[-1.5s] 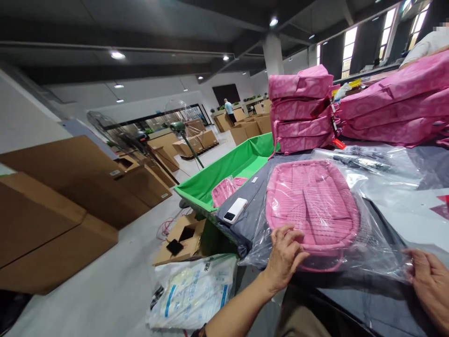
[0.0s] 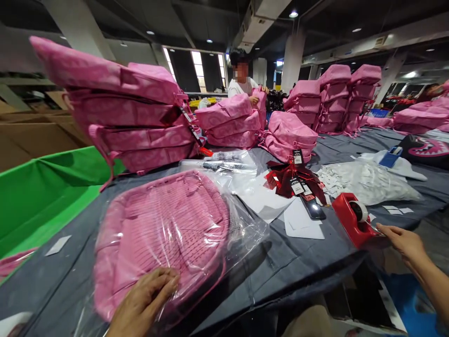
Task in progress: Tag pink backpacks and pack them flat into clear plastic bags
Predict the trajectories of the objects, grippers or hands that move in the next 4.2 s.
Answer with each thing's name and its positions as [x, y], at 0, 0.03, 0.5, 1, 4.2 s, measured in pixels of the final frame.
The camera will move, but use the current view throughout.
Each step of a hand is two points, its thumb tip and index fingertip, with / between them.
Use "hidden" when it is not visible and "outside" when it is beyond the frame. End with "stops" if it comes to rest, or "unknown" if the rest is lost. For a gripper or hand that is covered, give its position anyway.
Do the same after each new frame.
pink backpack: [165, 242] [164, 242] [168, 239] [177, 234] [174, 233]
strip of clear tape: [373, 227] [373, 228] [383, 253] hidden hidden
left hand: [180, 279]/[177, 286] [180, 279]/[177, 286] [181, 277]/[176, 290] [180, 272]/[179, 288] [139, 305]/[122, 322]
right hand: [376, 221]/[374, 232] [376, 222]/[374, 232] [384, 237]/[390, 252] [205, 273]/[221, 265] [150, 293]/[162, 289]

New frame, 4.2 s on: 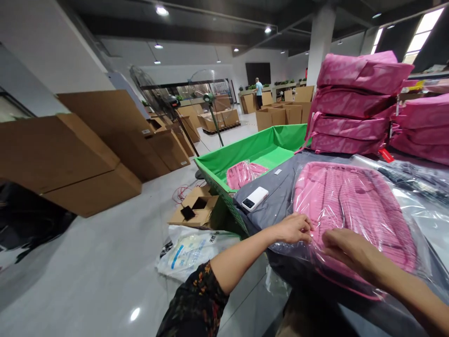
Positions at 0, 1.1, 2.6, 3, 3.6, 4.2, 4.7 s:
pink backpack: [351, 220] hidden [236, 174] stops
clear plastic bag: [351, 229] hidden [237, 173] stops
pink backpack: hidden hidden outside hidden outside [385, 275] [398, 259]

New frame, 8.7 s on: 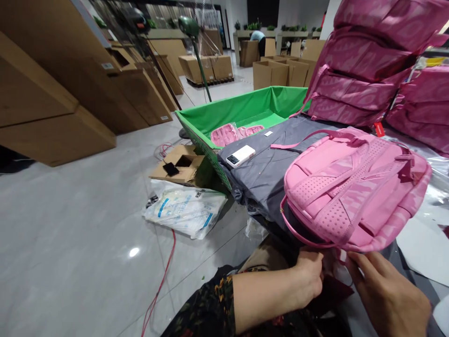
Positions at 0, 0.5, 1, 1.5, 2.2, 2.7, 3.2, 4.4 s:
white tissue paper sheet: [338, 270] [333, 273] [337, 272] [337, 271] hidden hidden [343, 298] [346, 301]
right hand: [353, 262]/[350, 257] [335, 269]/[339, 259] [341, 253]/[344, 259] [341, 264]/[339, 262] unknown

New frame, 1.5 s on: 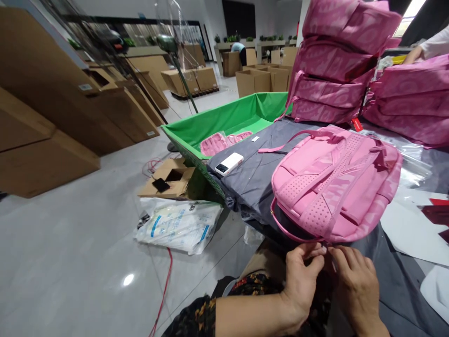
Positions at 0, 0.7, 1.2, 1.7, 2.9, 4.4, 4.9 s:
white tissue paper sheet: [328, 262] hidden hidden [338, 288] [338, 290] [334, 272] hidden

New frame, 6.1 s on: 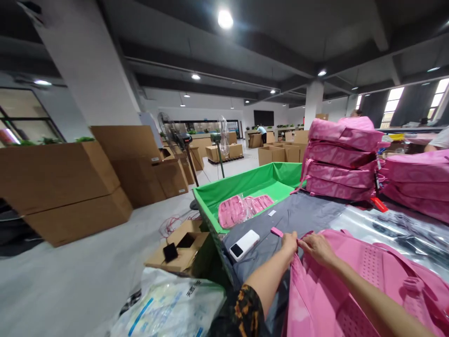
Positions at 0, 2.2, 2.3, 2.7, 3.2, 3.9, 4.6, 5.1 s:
pink backpack: [365, 292] [373, 332] outside outside [376, 334] outside outside outside
left hand: [296, 229]/[297, 233] outside outside outside outside outside outside outside

